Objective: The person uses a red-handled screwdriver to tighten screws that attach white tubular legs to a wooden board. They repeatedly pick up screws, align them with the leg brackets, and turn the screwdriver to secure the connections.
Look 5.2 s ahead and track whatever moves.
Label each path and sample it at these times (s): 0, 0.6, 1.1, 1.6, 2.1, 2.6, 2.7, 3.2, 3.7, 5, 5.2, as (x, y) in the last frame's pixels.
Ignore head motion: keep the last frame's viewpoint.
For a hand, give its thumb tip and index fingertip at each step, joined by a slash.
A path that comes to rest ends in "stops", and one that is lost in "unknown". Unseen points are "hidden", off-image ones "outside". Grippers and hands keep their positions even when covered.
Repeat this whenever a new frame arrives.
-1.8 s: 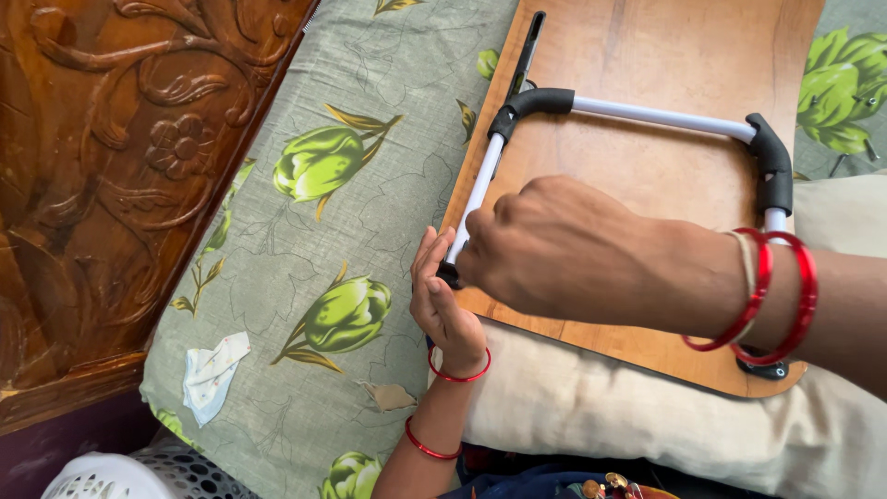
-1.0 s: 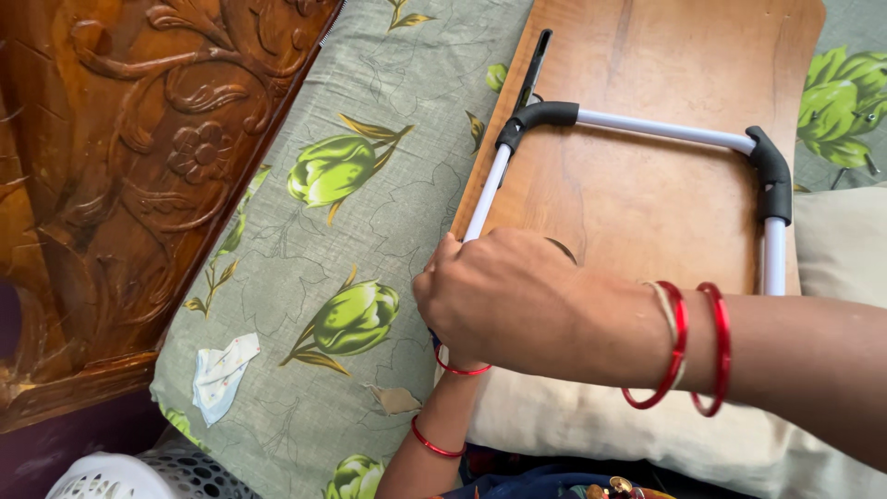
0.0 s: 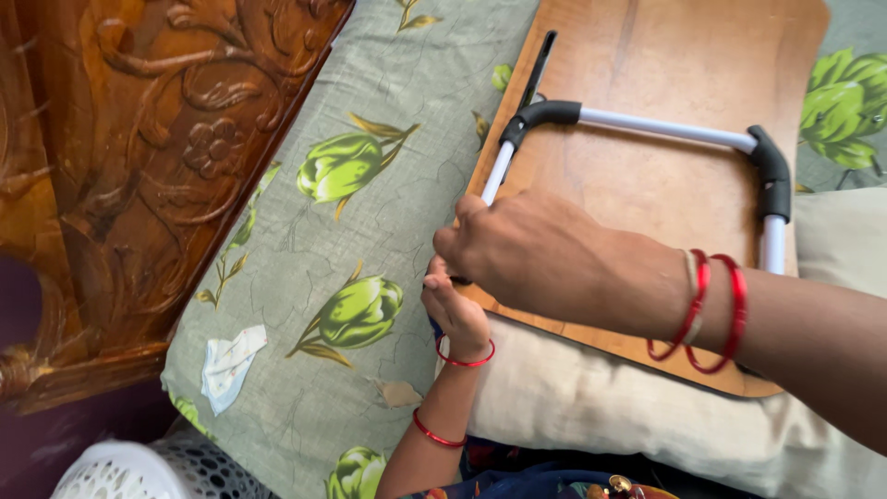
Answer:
red-handled screwdriver: hidden (606, 204) outside outside outside (815, 175) (793, 182) (760, 195) (758, 190) (742, 193) (742, 193)
small dark screw: hidden hidden hidden hidden outside (660, 186) (646, 198) (619, 219) (617, 211) (608, 211) (607, 211)
left hand: (429, 285)/(465, 248) (521, 281)/(486, 241) (684, 276)/(677, 228) (681, 272)/(666, 232) (671, 249)/(653, 226) (585, 204)/(597, 190) (591, 206)/(598, 193) (615, 228)/(609, 211) (587, 215)/(581, 203) stops
right hand: (480, 276)/(476, 252) (607, 219)/(632, 204) outside outside outside outside outside (851, 170)/(843, 161) (844, 172)/(841, 162) (829, 173)/(822, 167) (829, 174)/(822, 168)

